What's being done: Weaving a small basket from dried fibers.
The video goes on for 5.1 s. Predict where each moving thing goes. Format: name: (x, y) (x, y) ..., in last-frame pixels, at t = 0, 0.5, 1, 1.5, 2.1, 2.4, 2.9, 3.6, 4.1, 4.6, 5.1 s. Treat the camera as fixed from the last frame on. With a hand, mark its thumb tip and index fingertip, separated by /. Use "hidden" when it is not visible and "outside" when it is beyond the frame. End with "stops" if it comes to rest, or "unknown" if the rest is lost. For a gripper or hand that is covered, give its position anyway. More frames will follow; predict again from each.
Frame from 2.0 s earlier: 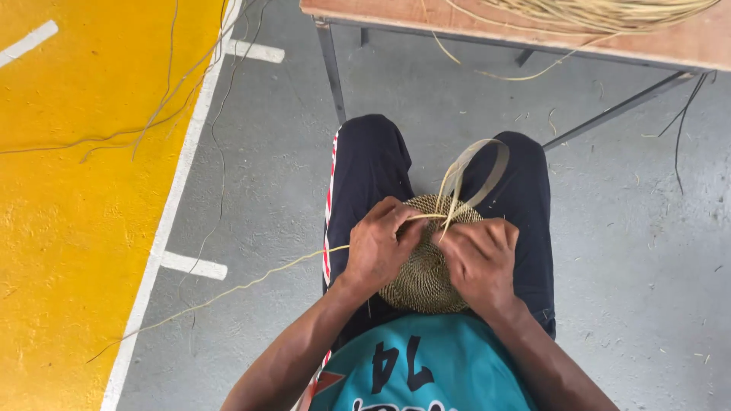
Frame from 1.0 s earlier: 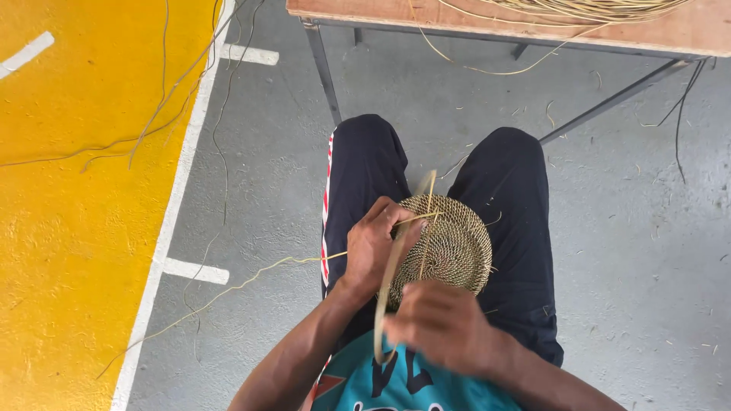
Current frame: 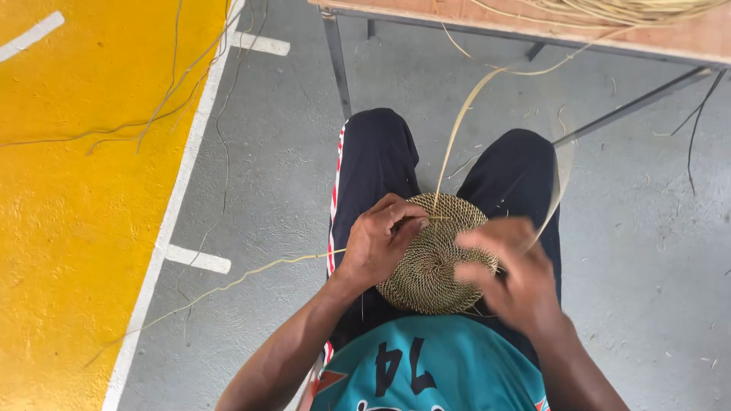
small round woven basket: (434, 253) (434, 246) (439, 235) (441, 241) (440, 244) (436, 245) (439, 250) (446, 249) (434, 253) stops
looped pale weaving fiber: (497, 72) (544, 139) (572, 140) (578, 153) (522, 170) (543, 65) (565, 147) (551, 129) (525, 78) (551, 96) (530, 173)
long wavy fiber strand: (246, 277) (242, 277) (264, 282) (266, 270) (266, 268) (264, 277) (251, 288) (260, 276) (249, 293) (248, 292) (243, 292)
left hand: (423, 219)/(423, 211) (415, 215)/(430, 199) (436, 212)/(432, 194) (437, 216)/(432, 208) (436, 222)/(427, 216) (428, 221)/(427, 212) (432, 229)/(431, 220) (438, 228)/(436, 219) (425, 220)/(435, 210) (423, 219)/(429, 209) (424, 219)/(428, 211)
right hand: (445, 285)/(452, 244) (457, 217)/(457, 208) (463, 212)/(465, 204) (460, 215)/(464, 206) (442, 268)/(439, 262) (461, 253)/(459, 240) (450, 211)/(450, 208) (454, 222)/(455, 221) (448, 229)/(452, 218) (436, 258)/(439, 250) (434, 374)/(432, 364)

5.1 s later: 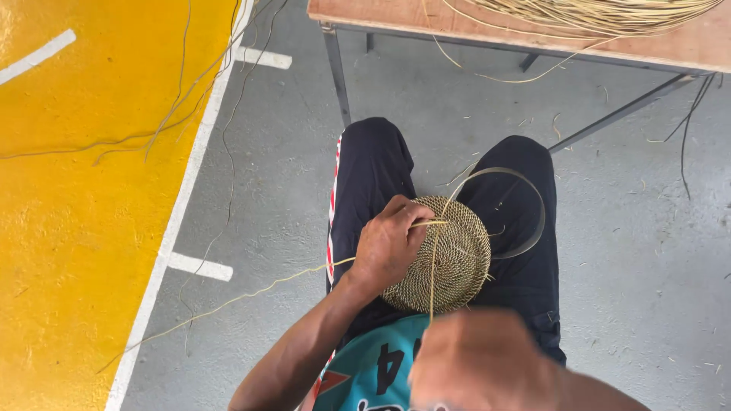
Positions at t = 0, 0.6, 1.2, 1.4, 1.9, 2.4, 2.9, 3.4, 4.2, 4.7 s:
looped pale weaving fiber: (525, 180) (523, 206) (508, 243) (506, 245) (475, 245) (471, 215) (452, 266) (460, 272) (399, 282) (454, 82)
left hand: (424, 226)/(428, 218) (436, 238)/(435, 226) (437, 240)/(437, 226) (437, 240)/(438, 225) (430, 236)/(434, 221) (422, 230)/(422, 221) (421, 229)/(416, 220) (423, 229)/(417, 220) (422, 227)/(418, 221) (412, 228)/(418, 216)
right hand: (433, 375)/(431, 365) (468, 216)/(461, 210) (455, 225)/(453, 220) (453, 226)/(450, 222) (452, 225)/(451, 210) (437, 261)/(436, 257) (425, 321)/(417, 310) (407, 344)/(405, 334) (413, 353)/(401, 340) (433, 237)/(434, 222)

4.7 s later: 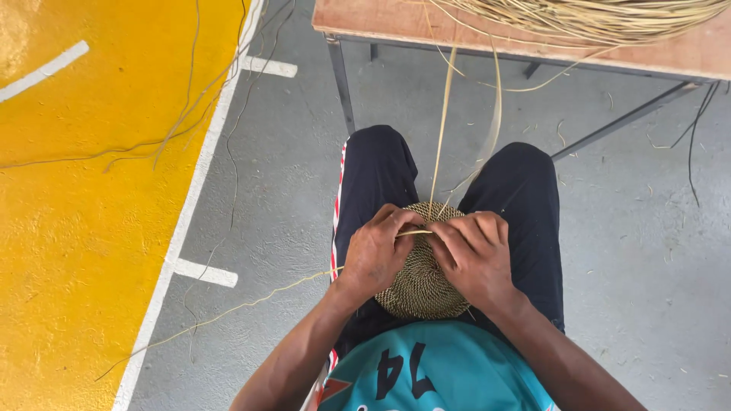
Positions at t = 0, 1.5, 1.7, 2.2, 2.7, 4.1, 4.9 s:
small round woven basket: (425, 261) (440, 262) (440, 262) (442, 262) (440, 263) (432, 259) (434, 264)
looped pale weaving fiber: (448, 86) (500, 248) (509, 248) (507, 248) (496, 252) (463, 248) (389, 185)
long wavy fiber strand: (249, 304) (251, 288) (251, 293) (251, 291) (252, 293) (254, 304) (256, 302)
left hand: (410, 230)/(416, 219) (425, 243)/(425, 232) (426, 244)/(427, 233) (429, 244)/(428, 235) (425, 243)/(427, 232) (422, 230)/(410, 226) (414, 236)/(412, 227)
right hand: (431, 239)/(432, 224) (450, 216)/(447, 208) (446, 220)/(443, 217) (447, 222)/(446, 215) (444, 224)/(437, 219) (419, 307)/(411, 297) (447, 246)/(449, 217)

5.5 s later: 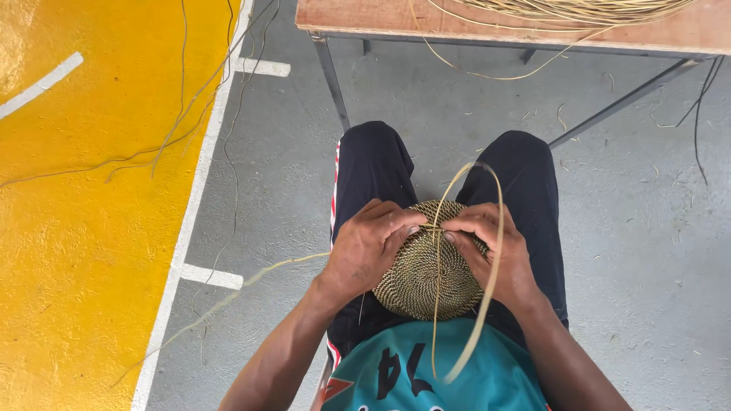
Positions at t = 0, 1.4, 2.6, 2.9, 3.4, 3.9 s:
looped pale weaving fiber: (500, 217) (480, 221) (466, 224) (473, 220) (558, 173) (578, 225)
long wavy fiber strand: (254, 280) (262, 290) (261, 292) (260, 304) (263, 283) (267, 286)
left hand: (414, 228)/(421, 215) (416, 236)/(414, 236) (418, 237)/(410, 238) (419, 236)/(411, 237) (437, 226)/(432, 216) (437, 235)/(435, 224)
right hand: (446, 239)/(445, 225) (443, 241)/(442, 230) (441, 242)/(439, 231) (439, 241)/(439, 230) (452, 228)/(456, 220) (459, 235)/(462, 225)

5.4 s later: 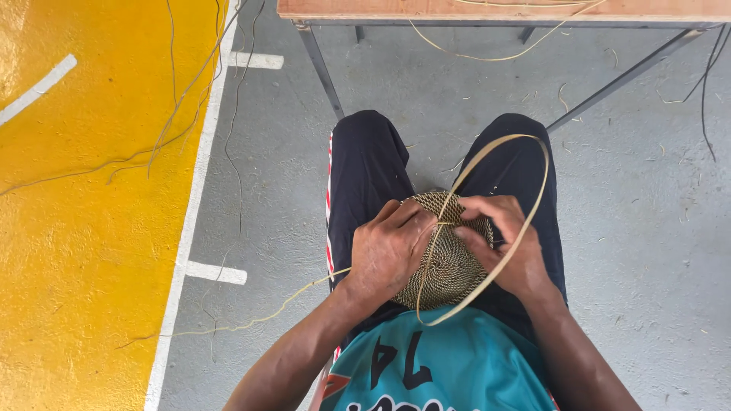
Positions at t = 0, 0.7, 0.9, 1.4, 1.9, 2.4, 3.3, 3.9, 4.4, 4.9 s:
small round woven basket: (441, 251) (433, 250) (429, 248) (425, 249) (427, 249) (426, 248) (427, 255) (430, 250) stops
looped pale weaving fiber: (544, 171) (466, 90) (438, 95) (426, 79) (413, 159) (481, 271) (480, 227) (510, 198) (508, 199) (456, 204)
long wavy fiber strand: (263, 319) (263, 319) (262, 320) (259, 321) (257, 323) (253, 328) (255, 332) (254, 320) (253, 313) (252, 309)
left hand: (433, 228)/(430, 218) (426, 218)/(425, 209) (420, 216)/(422, 207) (421, 214)/(420, 208) (420, 210)/(416, 205) (419, 207)/(416, 204) (421, 214)/(417, 205) (420, 221)/(418, 210) stops
right hand: (459, 232)/(463, 205) (441, 197)/(439, 189) (434, 189)/(442, 178) (430, 239)/(434, 233) (432, 270)/(415, 255) (524, 299)/(491, 280) (435, 196)/(430, 185) (442, 188)/(441, 186) (439, 190)/(441, 188) (433, 206)/(434, 201)

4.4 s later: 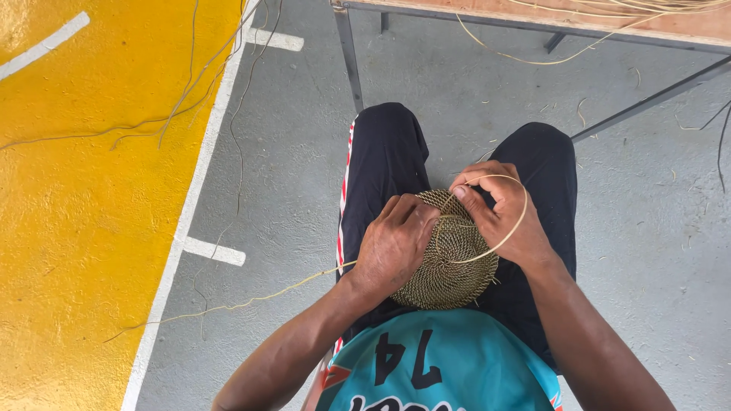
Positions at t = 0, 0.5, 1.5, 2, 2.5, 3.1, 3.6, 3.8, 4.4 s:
looped pale weaving fiber: (525, 205) (470, 206) (504, 197) (494, 220) (515, 218) (504, 215) (498, 217) (477, 221) (415, 232)
long wavy fiber strand: (256, 299) (255, 295) (257, 296) (260, 304) (258, 287) (261, 311) (262, 317) (265, 314) (265, 308)
left hand: (434, 222)/(432, 212) (435, 223)/(431, 212) (435, 223)/(431, 213) (434, 219)/(429, 213) (420, 217)/(433, 205) (444, 222)/(436, 216) (440, 213)/(432, 209) stops
right hand: (456, 190)/(456, 188) (448, 206)/(448, 201) (443, 210)/(445, 207) (509, 195)/(513, 184) (456, 226)/(454, 214) (454, 223)/(452, 211) (452, 247)/(450, 237) (441, 262)/(436, 254) (421, 318)/(420, 311)

